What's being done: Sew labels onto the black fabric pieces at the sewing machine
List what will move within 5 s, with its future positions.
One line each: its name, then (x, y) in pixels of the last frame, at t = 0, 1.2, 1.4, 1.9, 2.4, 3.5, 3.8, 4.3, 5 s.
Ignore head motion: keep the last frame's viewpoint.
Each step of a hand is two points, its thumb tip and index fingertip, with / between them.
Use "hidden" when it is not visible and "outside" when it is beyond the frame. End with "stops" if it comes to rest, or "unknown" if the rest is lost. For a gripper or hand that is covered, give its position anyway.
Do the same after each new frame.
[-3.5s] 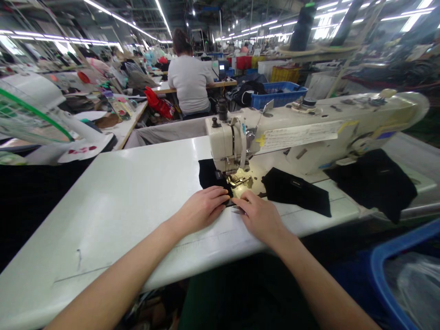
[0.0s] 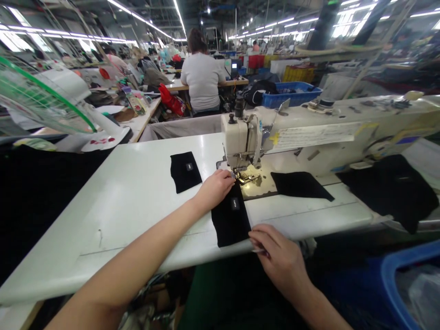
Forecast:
black fabric piece with label: (230, 214) (231, 203) (231, 202) (230, 193) (228, 185) (220, 160) (220, 160) (203, 161) (186, 183)
black fabric piece with label: (300, 185) (300, 185) (300, 185) (300, 185) (300, 185) (298, 179) (296, 183) (280, 190) (261, 244)
small thread snips: (260, 249) (258, 252) (260, 255) (254, 235) (248, 219) (313, 195) (328, 202) (328, 205) (287, 220)
left hand: (234, 183)/(234, 185) (238, 211)/(242, 208) (240, 247)/(250, 235) (242, 235)/(249, 227) (240, 220)/(245, 213) (233, 184)/(236, 182) (232, 184)/(236, 182) (216, 183)/(217, 176) (254, 240)/(254, 245)
right hand: (263, 243)/(248, 237) (262, 245)/(247, 233) (262, 247)/(248, 233) (256, 233)/(245, 225) (253, 219)/(242, 210) (305, 190)/(301, 187) (314, 190)/(313, 191) (305, 194)/(303, 198) (263, 217)/(264, 210)

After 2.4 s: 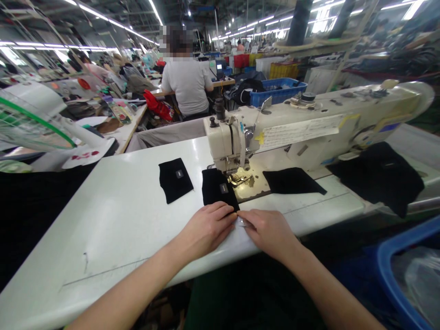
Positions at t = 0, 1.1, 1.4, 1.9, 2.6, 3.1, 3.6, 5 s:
black fabric piece with label: (219, 191) (209, 166) (208, 166) (191, 169) (171, 196) stops
black fabric piece with label: (292, 182) (289, 177) (288, 182) (272, 191) (256, 251) (228, 223) (236, 229) (228, 233)
small thread snips: (244, 224) (306, 192) (320, 199) (320, 202) (280, 224) (314, 208) (287, 211) (271, 254)
left hand: (234, 226)/(240, 218) (225, 189)/(229, 186) (224, 189)/(229, 186) (208, 189)/(209, 182) (249, 248)/(249, 253) (214, 204)/(220, 203) (220, 215)/(227, 208) (224, 187)/(223, 191)
right hand: (248, 223)/(237, 214) (296, 188)/(294, 185) (305, 187)/(305, 188) (296, 194)/(295, 197) (256, 223)/(257, 214) (284, 207)/(284, 210) (267, 214)/(269, 211) (253, 251)/(249, 244)

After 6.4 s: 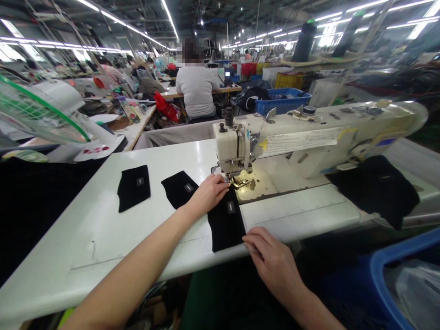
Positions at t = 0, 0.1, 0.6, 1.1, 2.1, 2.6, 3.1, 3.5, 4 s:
black fabric piece with label: (226, 221) (226, 221) (227, 219) (225, 205) (219, 178) (213, 169) (210, 168) (211, 172) (199, 207)
small thread snips: (254, 248) (253, 248) (254, 250) (254, 251) hidden hidden (244, 213) (245, 214) (198, 185)
left hand: (229, 189)/(231, 188) (229, 189)/(231, 188) (226, 195)/(231, 191) (238, 251)/(243, 239) (232, 207)/(234, 202) (228, 192)/(230, 187) (227, 190)/(230, 185) (219, 194)/(220, 183) (202, 237)/(210, 223)
right hand: (252, 243)/(242, 244) (252, 244)/(242, 244) (254, 246)/(242, 240) (256, 249)/(240, 238) (241, 205)/(234, 199) (242, 204)/(235, 198) (248, 214)/(239, 205) (246, 214)/(240, 207) (198, 187)/(196, 183)

